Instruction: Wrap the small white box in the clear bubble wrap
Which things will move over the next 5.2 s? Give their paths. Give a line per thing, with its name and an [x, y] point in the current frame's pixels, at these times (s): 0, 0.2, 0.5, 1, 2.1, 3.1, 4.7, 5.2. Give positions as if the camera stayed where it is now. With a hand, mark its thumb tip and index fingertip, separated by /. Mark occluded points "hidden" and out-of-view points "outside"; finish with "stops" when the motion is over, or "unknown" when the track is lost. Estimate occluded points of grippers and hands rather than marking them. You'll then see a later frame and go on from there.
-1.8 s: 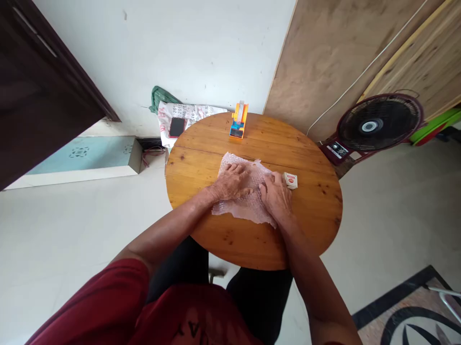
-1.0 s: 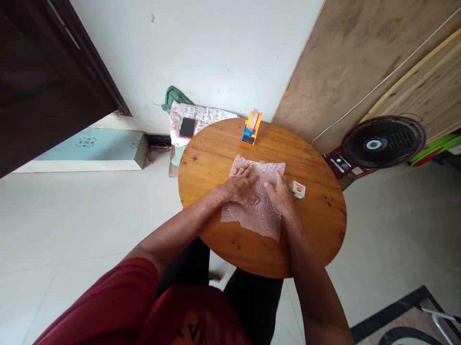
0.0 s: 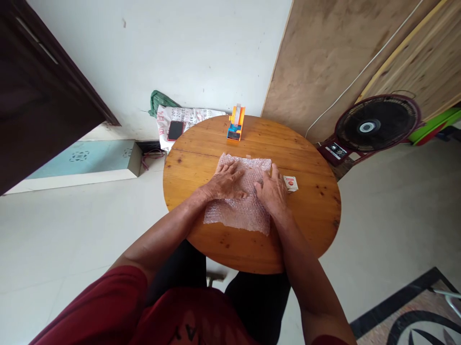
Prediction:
clear bubble wrap sheet: [241, 196] [243, 194] [240, 189] [240, 193] [240, 191] [240, 191] [241, 187] [241, 183]
right hand: [258, 182]/[262, 174] [258, 177]/[256, 177] [227, 193]/[226, 182] [249, 183]/[255, 171] [248, 189]/[256, 173] [249, 188]/[256, 173] [261, 190]/[256, 174] [260, 187]/[258, 169]

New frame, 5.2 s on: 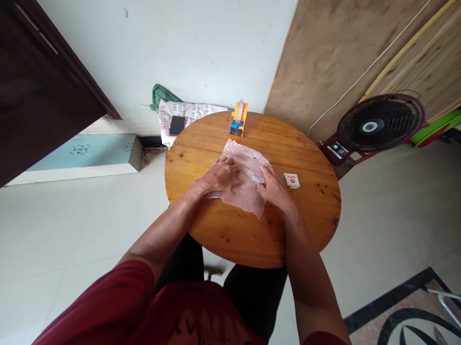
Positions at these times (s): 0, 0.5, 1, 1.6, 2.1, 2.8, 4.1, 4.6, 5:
small white box with red logo: [292, 180] [292, 180] [292, 180] [292, 180] [292, 180] [292, 180] [280, 171] [248, 188] [252, 177]
left hand: [238, 183]/[241, 174] [240, 186]/[242, 170] [243, 182]/[245, 177] [239, 185]/[242, 180] [239, 187]/[241, 181] [240, 186]/[240, 180] [247, 201]/[253, 180] [244, 198]/[252, 177] [242, 184]/[253, 161]
right hand: [261, 184]/[259, 166] [253, 193]/[255, 171] [254, 193]/[256, 173] [256, 190]/[255, 171] [255, 192]/[253, 178] [254, 188]/[251, 183] [278, 175]/[283, 157] [249, 192]/[241, 178] [252, 180]/[252, 162]

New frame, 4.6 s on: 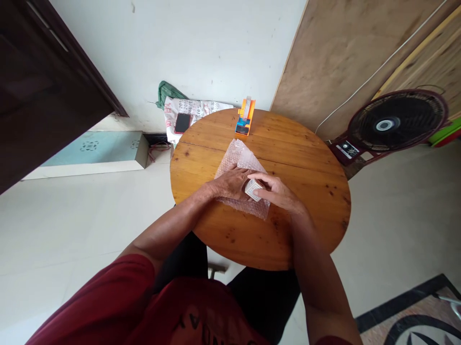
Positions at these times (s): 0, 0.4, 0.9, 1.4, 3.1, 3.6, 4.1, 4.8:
small white box with red logo: [254, 189] [258, 177] [252, 178] stops
left hand: [249, 198]/[258, 177] [248, 183]/[259, 160] [246, 178]/[255, 160] [244, 177]/[256, 167] [243, 179]/[256, 173] stops
right hand: [255, 192]/[247, 178] [259, 180]/[259, 161] [257, 185]/[254, 165] [256, 185]/[252, 170] [254, 188]/[257, 173] [247, 201]/[249, 194] [253, 201]/[249, 203] [258, 195]/[255, 202]

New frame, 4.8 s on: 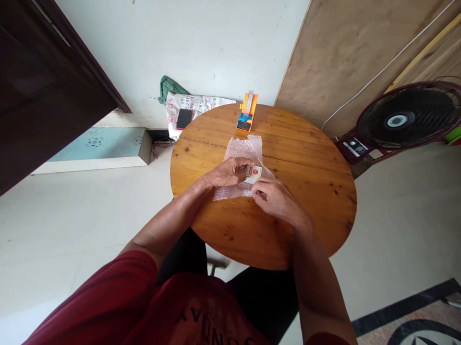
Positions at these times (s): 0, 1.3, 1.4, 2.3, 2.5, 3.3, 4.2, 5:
clear bubble wrap sheet: [244, 171] [249, 164] [251, 163] stops
left hand: [242, 179]/[258, 171] [254, 174]/[252, 174] [253, 174]/[252, 173] [251, 174]/[250, 174] stops
right hand: [258, 193]/[256, 200] [255, 182]/[260, 163] [257, 182]/[260, 162] [264, 176]/[261, 178] [264, 175]/[262, 177] [265, 174]/[260, 172] [262, 175]/[258, 174] [252, 183]/[250, 175]

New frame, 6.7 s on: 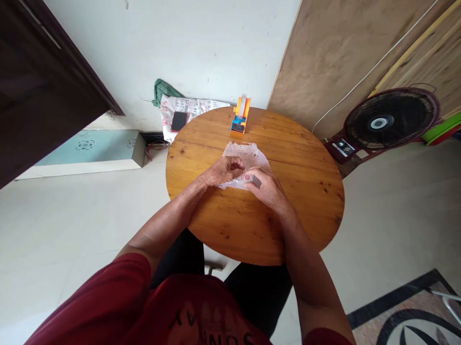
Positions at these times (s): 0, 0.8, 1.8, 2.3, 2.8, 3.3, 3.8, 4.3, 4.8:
clear bubble wrap sheet: [246, 167] [245, 168] [244, 166] [245, 166] [245, 164] [250, 165] [253, 166] [256, 166] [258, 169]
left hand: [244, 174]/[243, 173] [243, 175]/[241, 173] [232, 176]/[231, 176] [230, 174]/[224, 165] [226, 173]/[219, 160] [242, 168]/[242, 169] [247, 174]/[249, 174] [248, 175]/[249, 173] [249, 174]/[248, 177]
right hand: [247, 183]/[244, 180] [246, 183]/[245, 179] [247, 183]/[244, 180] [247, 183]/[245, 180] [246, 183]/[244, 180] [246, 183]/[243, 180] [247, 183]/[246, 176] [255, 183]/[252, 170] [263, 177]/[265, 177]

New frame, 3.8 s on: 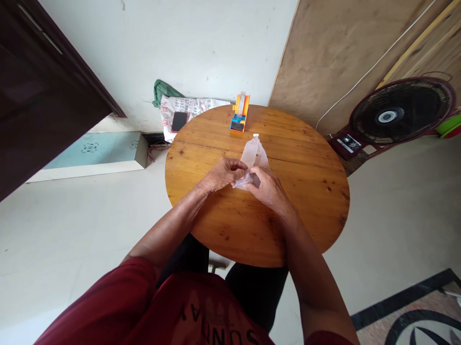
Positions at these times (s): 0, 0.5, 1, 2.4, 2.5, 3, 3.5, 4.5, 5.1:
right hand: [247, 183]/[246, 176] [254, 183]/[252, 169] [263, 176]/[266, 176] [262, 174]/[264, 176] [260, 173]/[262, 175] [254, 172]/[253, 165] [251, 183]/[244, 166] [252, 172]/[246, 164] [248, 174]/[245, 161]

